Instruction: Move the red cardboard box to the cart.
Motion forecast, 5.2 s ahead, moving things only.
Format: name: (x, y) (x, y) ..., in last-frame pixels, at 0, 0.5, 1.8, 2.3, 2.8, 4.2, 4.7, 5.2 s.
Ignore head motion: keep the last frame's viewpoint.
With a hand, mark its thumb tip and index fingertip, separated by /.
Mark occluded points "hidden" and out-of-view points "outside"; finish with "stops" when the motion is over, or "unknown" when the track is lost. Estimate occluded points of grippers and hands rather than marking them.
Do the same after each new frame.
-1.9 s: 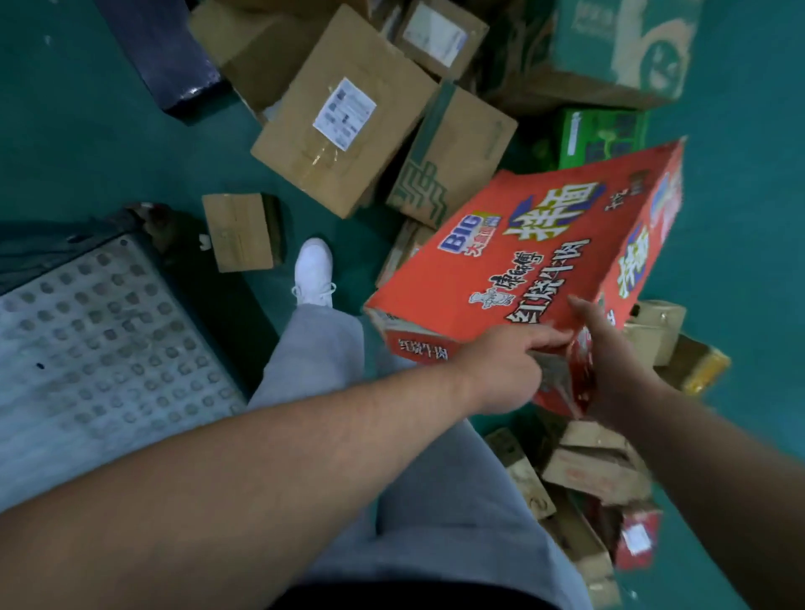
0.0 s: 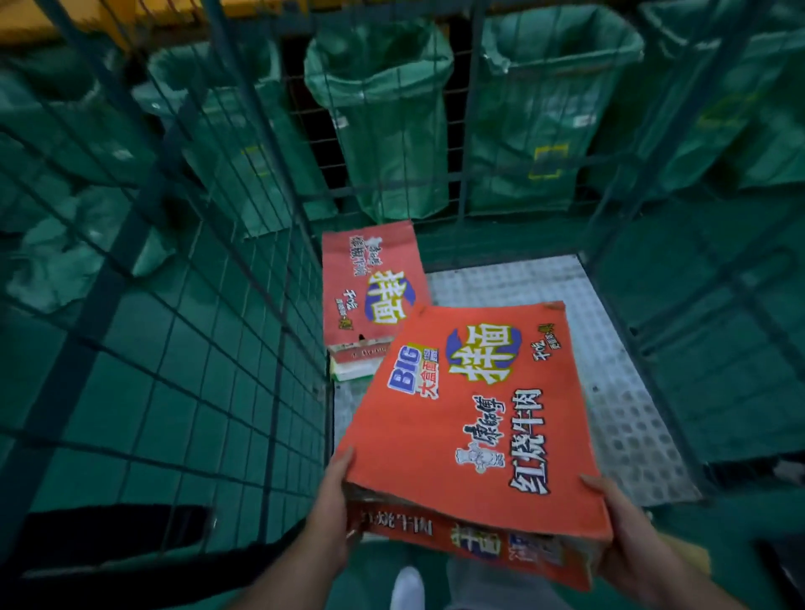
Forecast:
red instant noodle cardboard box: (475, 428) (444, 313) (344, 288) (344, 288) (344, 288) (364, 272) (370, 275) (369, 261)
left hand: (361, 447)/(377, 465) (363, 351)/(371, 368) (384, 371)/(381, 378) (376, 343)/(385, 343) (376, 366)/(383, 366) (342, 312)/(342, 323) (343, 322)/(348, 326) (397, 351)/(388, 372)
right hand: (573, 476)/(553, 483) (541, 294)/(511, 318) unknown

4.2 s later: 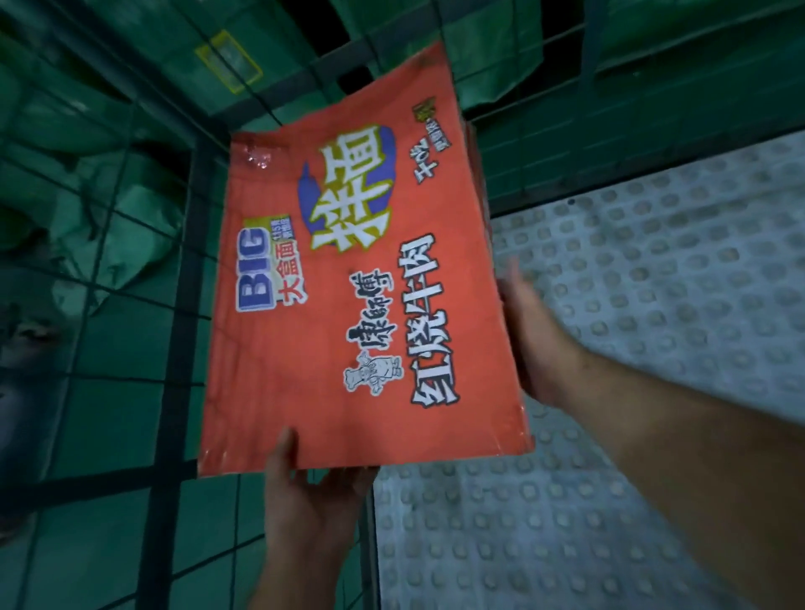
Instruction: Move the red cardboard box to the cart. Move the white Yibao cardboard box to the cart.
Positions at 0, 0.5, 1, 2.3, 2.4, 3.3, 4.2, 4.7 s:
red instant noodle cardboard box: (358, 283) (364, 299) (339, 286) hidden hidden hidden hidden hidden
left hand: (299, 424)/(321, 419) (307, 441)/(332, 428) (437, 597)/(426, 589) unknown
right hand: (502, 256)/(447, 290) (494, 287)/(469, 321) outside unknown

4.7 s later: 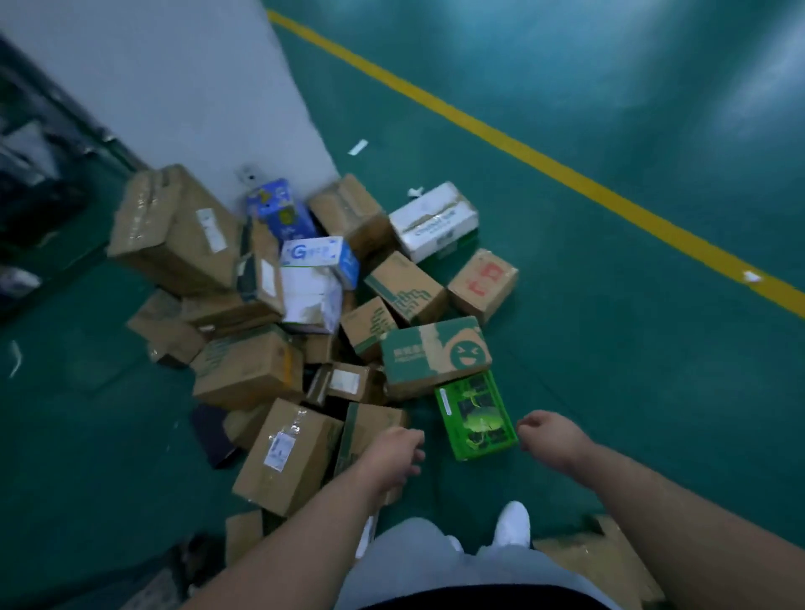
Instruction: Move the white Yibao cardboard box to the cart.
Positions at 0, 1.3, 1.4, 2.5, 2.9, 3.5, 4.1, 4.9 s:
white and green Yibao (C'estbon) water box: (434, 221) (434, 221) (434, 221) (434, 221) (434, 221) (431, 223) (460, 196) (480, 178)
left hand: (419, 437)/(423, 446) (551, 175)/(559, 185) (542, 171)/(551, 178) (451, 141)/(458, 139) (437, 170)/(442, 173) (419, 233)/(410, 243) (433, 186)/(432, 198) (505, 162)/(503, 167)
right hand: (523, 433)/(517, 442) (651, 156)/(645, 167) (633, 152)/(628, 163) (512, 102)/(508, 114) (473, 138)/(474, 146) (475, 204)/(477, 206) (478, 144)/(473, 147) (464, 102)/(463, 109)

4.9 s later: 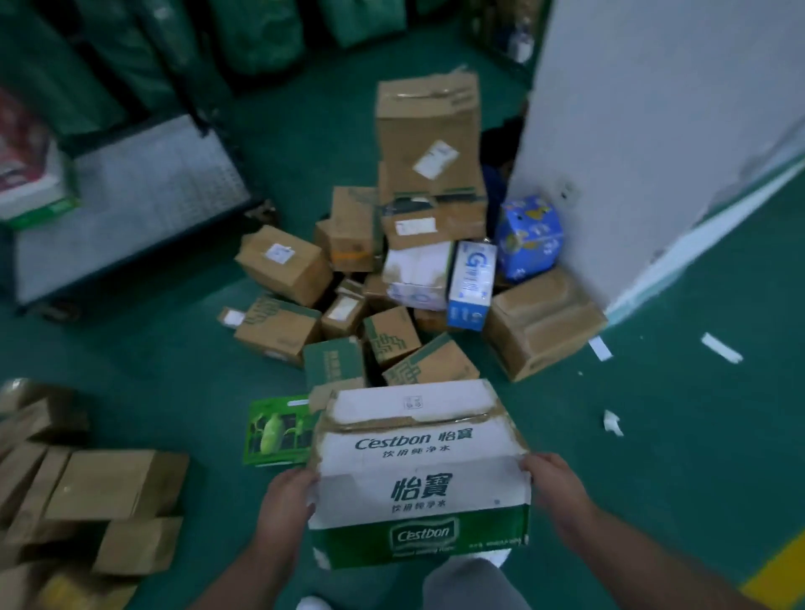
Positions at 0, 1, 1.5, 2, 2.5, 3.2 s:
white and green Yibao (C'estbon) water box: (419, 468) outside outside outside outside outside
left hand: (318, 478)/(323, 476) outside outside outside outside outside
right hand: (523, 463)/(524, 462) (57, 518)/(63, 517) outside outside (25, 244)/(39, 241) (10, 134)/(25, 139)

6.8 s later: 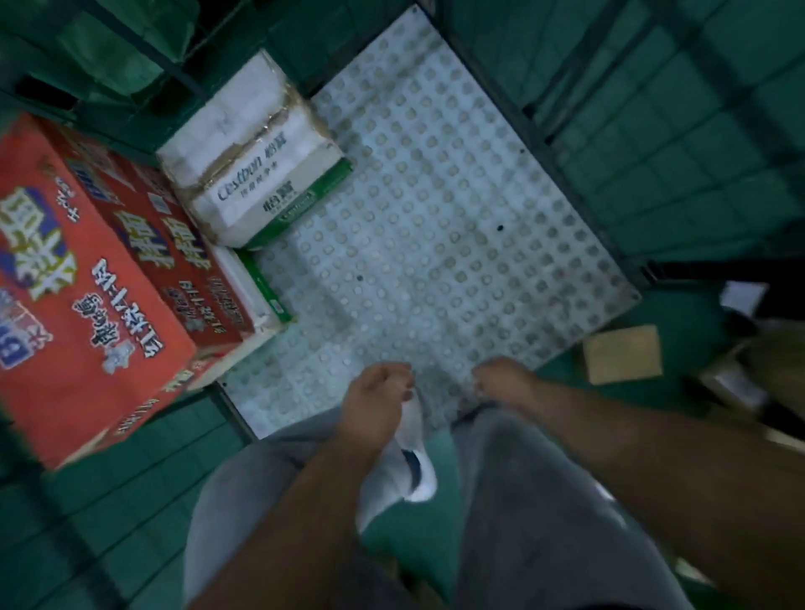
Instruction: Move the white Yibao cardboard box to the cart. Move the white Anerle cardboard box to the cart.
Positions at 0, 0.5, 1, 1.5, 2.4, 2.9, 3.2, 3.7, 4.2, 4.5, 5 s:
left hand: (409, 374)/(421, 378) (506, 428)/(500, 446) outside outside outside outside outside outside outside outside outside
right hand: (479, 378)/(478, 381) (664, 446)/(646, 441) outside outside outside outside outside outside outside outside outside

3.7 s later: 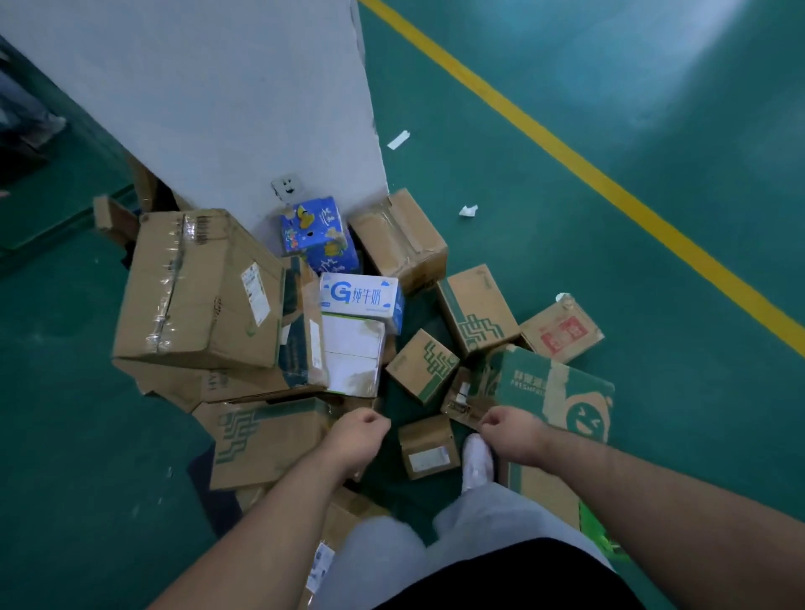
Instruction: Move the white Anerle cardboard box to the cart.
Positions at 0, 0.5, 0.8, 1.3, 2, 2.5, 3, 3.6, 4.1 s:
white Anerle diaper box: (351, 356) (351, 356) (351, 356) (351, 356) (336, 350) (331, 363) (335, 358) (373, 329) (382, 381)
left hand: (385, 419)/(390, 430) (345, 380)/(348, 392) (335, 321)/(337, 333) (369, 320)/(366, 323) (308, 318)/(297, 316) (307, 328)/(285, 327) (301, 314)/(288, 331) (312, 313)/(303, 321) (317, 432)/(329, 446)
right hand: (485, 425)/(481, 431) (436, 355)/(438, 362) (430, 318)/(429, 324) (402, 352)/(397, 356) (377, 329)/(382, 311) (382, 354)/(385, 351) (371, 355)/(364, 347) (422, 336)/(422, 335) (446, 336)/(419, 326)

